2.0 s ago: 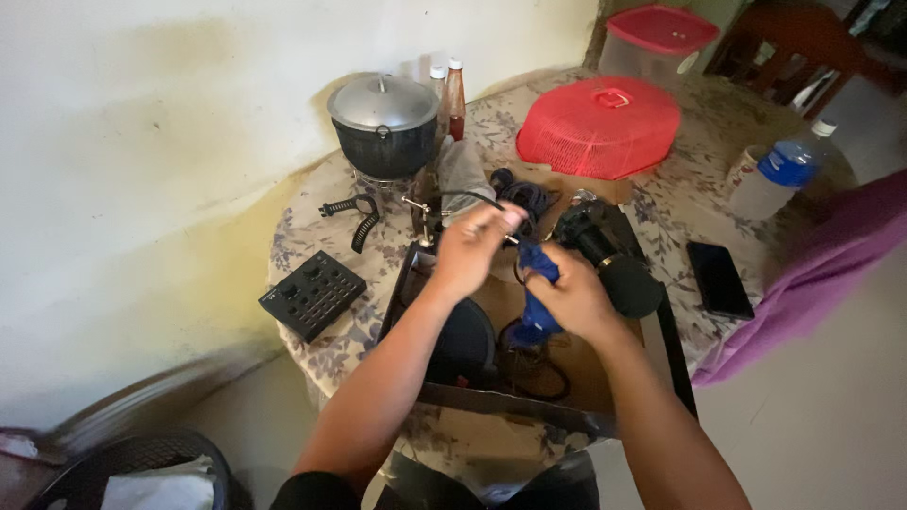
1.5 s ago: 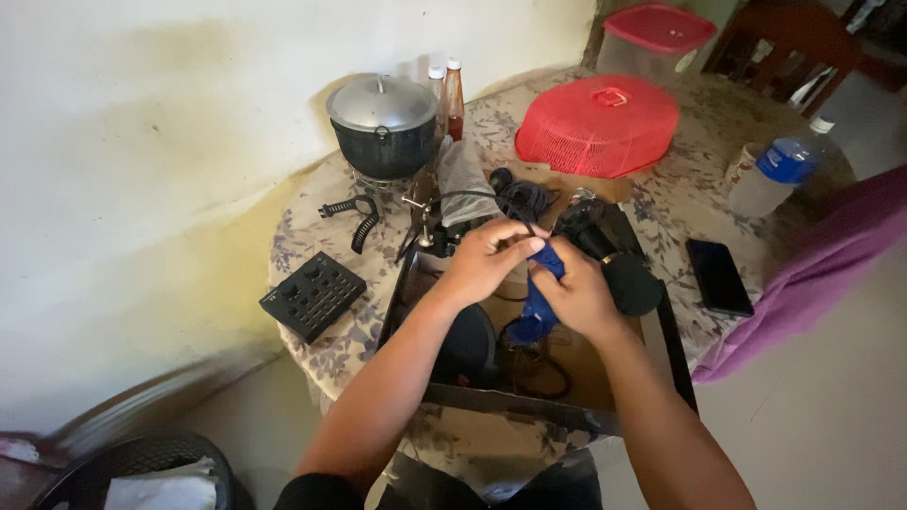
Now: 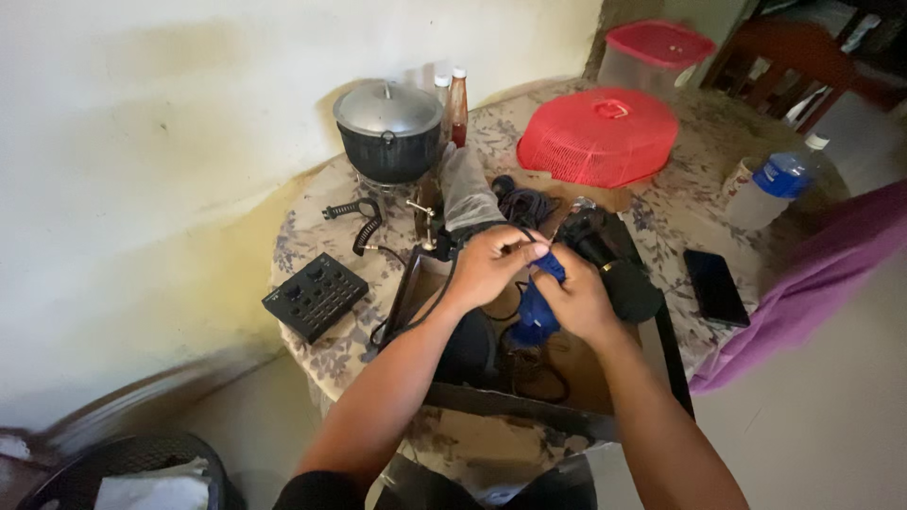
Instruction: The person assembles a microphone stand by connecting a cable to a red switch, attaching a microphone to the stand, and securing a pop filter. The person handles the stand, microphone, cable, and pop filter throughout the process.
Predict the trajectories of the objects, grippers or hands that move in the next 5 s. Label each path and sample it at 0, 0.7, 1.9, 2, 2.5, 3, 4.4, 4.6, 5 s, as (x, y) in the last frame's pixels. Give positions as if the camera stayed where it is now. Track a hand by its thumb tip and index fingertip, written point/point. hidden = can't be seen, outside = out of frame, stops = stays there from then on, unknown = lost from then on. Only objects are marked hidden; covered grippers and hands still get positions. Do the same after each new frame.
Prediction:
black audio cable with red tag: (475, 229) (474, 226) (487, 207) (476, 197) (473, 231) (433, 207) (430, 211) (398, 200) (373, 198)
left hand: (540, 250)/(541, 245) (544, 253)/(541, 240) (524, 234)/(525, 233) (510, 221)/(514, 218) (537, 253)/(533, 244) (479, 198)/(481, 200) (461, 193)/(462, 188) (424, 183)/(430, 179) (391, 180)/(400, 174)

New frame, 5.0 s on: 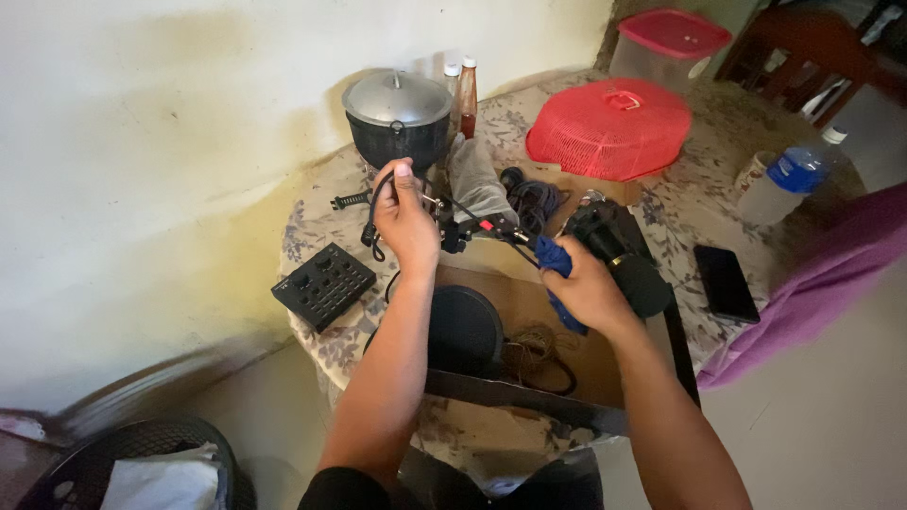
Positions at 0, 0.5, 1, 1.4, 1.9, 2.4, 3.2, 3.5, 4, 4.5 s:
black audio cable with red tag: (383, 187) (379, 190) (377, 188) (432, 187) (474, 195) (491, 199) (503, 206) (516, 209) (549, 227) (528, 229)
blue cloth: (557, 280) (559, 307) (566, 320) stops
left hand: (401, 169)/(410, 163) (396, 171)/(408, 165) (392, 170)/(406, 166) (439, 178)/(460, 184) (453, 177)/(477, 188) (472, 181)/(490, 197) (510, 204)/(516, 197) (519, 210)/(527, 193) (548, 233)/(558, 237) (516, 203)/(531, 211)
right hand: (545, 274)/(548, 255) (552, 292)/(555, 270) (527, 299)/(531, 276) (510, 303)/(515, 269) (542, 256)/(551, 261) (548, 245)/(545, 236) (554, 241)/(556, 230) (558, 235)/(562, 228) (559, 236)/(560, 230) (534, 252)/(541, 237)

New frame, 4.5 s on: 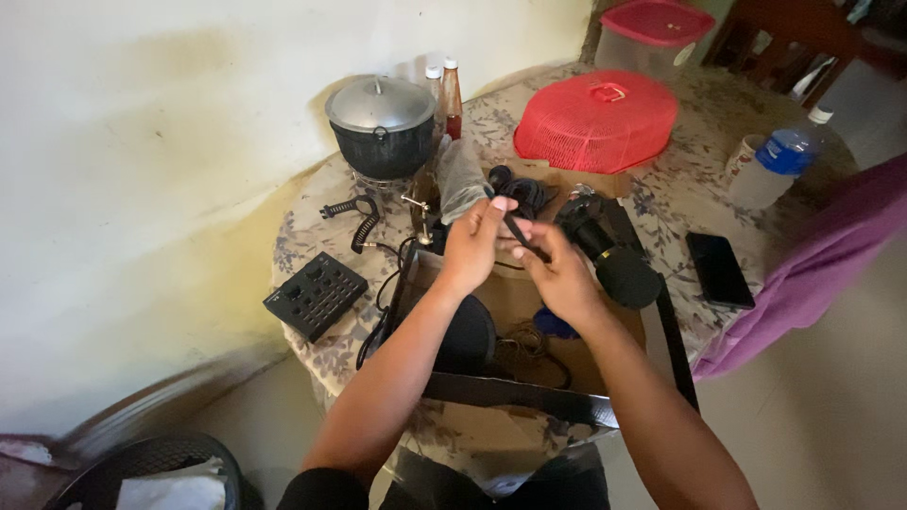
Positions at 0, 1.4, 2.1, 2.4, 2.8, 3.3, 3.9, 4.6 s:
black audio cable with red tag: (513, 228) (506, 233) (527, 233) (555, 221) (621, 207) (527, 232) (548, 212) (534, 228)
left hand: (498, 203)/(516, 210) (504, 204)/(503, 219) (542, 228)/(541, 206) (537, 243)/(530, 211) (527, 233)/(520, 249) (501, 207)/(502, 214) (535, 247)/(518, 243) (535, 248)/(534, 240)
right hand: (520, 251)/(526, 236) (513, 259)/(503, 256) (509, 277)/(503, 270) (554, 235)/(547, 228) (595, 223)/(598, 213) (536, 249)/(532, 239) (546, 232)/(540, 231) (541, 237)/(534, 242)

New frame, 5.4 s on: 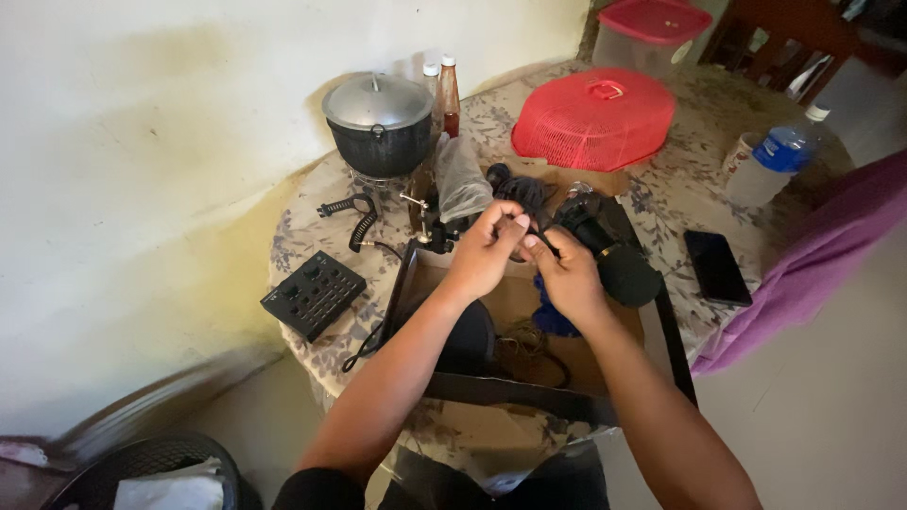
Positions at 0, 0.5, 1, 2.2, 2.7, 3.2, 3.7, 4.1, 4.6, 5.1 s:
black audio cable with red tag: (531, 231) (513, 234) (508, 231) (526, 224) (513, 245) (540, 226) (629, 202) (532, 223) (533, 249) (521, 238)
left hand: (524, 220)/(525, 219) (532, 225)/(515, 225) (526, 226)/(514, 233) (497, 201)/(512, 209) (533, 222)/(512, 222) (546, 240)/(533, 194) (533, 258)/(523, 272) (509, 209)/(525, 220) (532, 224)/(535, 233) (524, 229)/(523, 223)
right hand: (529, 240)/(536, 243) (524, 255)/(521, 237) (520, 254)/(510, 255) (538, 237)/(532, 224) (503, 280)/(510, 253) (534, 249)/(526, 235) (593, 219)/(593, 209) (527, 249)/(523, 241) (518, 276)/(511, 259) (517, 278)/(505, 251)

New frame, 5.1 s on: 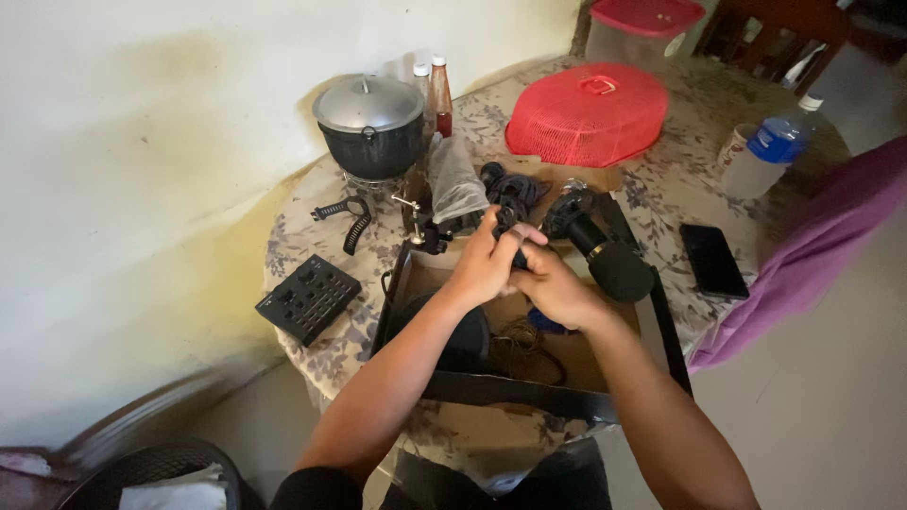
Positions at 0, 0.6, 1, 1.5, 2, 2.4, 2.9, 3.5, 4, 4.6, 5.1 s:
black audio cable with red tag: (512, 237) (626, 197) (546, 209) (513, 243) (521, 237) (529, 251) (522, 219) (514, 222) (521, 241) (506, 212) (510, 236)
left hand: (513, 227)/(514, 221) (540, 269)/(532, 282) (498, 211)/(514, 218) (520, 227)/(509, 222) (522, 230)/(497, 174) (516, 270)/(538, 225) (502, 230)/(497, 232) (501, 218)/(488, 209) (524, 254)/(505, 254) (499, 214)/(507, 239) (507, 245)/(492, 228)
right hand: (509, 276)/(496, 250) (588, 209)/(586, 208) (534, 235)/(535, 232) (502, 280)/(505, 243) (526, 264)/(527, 245) (533, 267)/(536, 252) (528, 247)/(554, 197) (534, 240)/(535, 229) (538, 236)/(539, 226) (533, 241)/(531, 226) (523, 250)/(527, 244)

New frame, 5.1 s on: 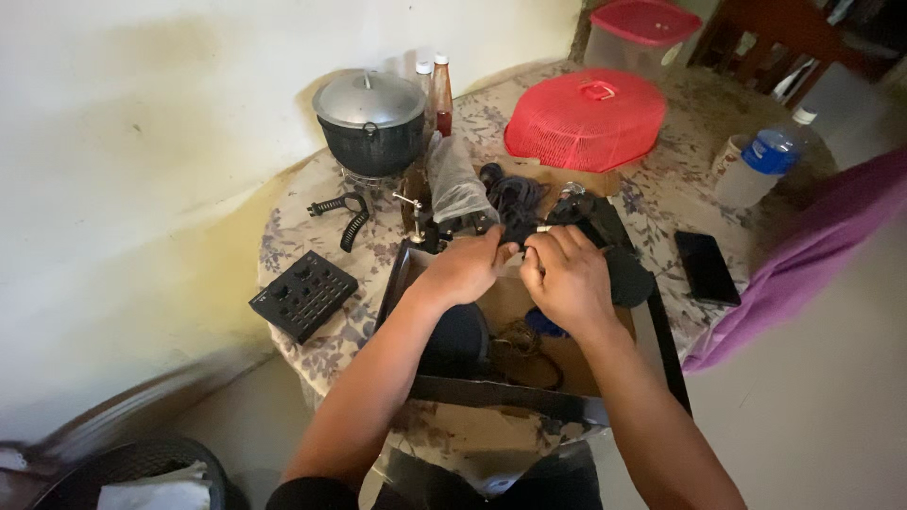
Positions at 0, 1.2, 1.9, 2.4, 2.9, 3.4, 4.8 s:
black audio cable with red tag: (517, 237) (546, 248) (511, 222) (521, 224) (520, 223) (523, 221) (532, 231)
left hand: (513, 246)/(498, 227) (541, 256)/(545, 260) (516, 221)/(512, 212) (526, 231)/(524, 211) (521, 235)/(512, 216) (524, 232)/(520, 220) (539, 243)/(543, 229)
right hand: (532, 251)/(536, 246) (565, 238)/(547, 246) (527, 250)/(537, 234) (536, 240)/(542, 232) (529, 241)/(537, 228) (534, 240)/(546, 226) (566, 226)/(553, 216)

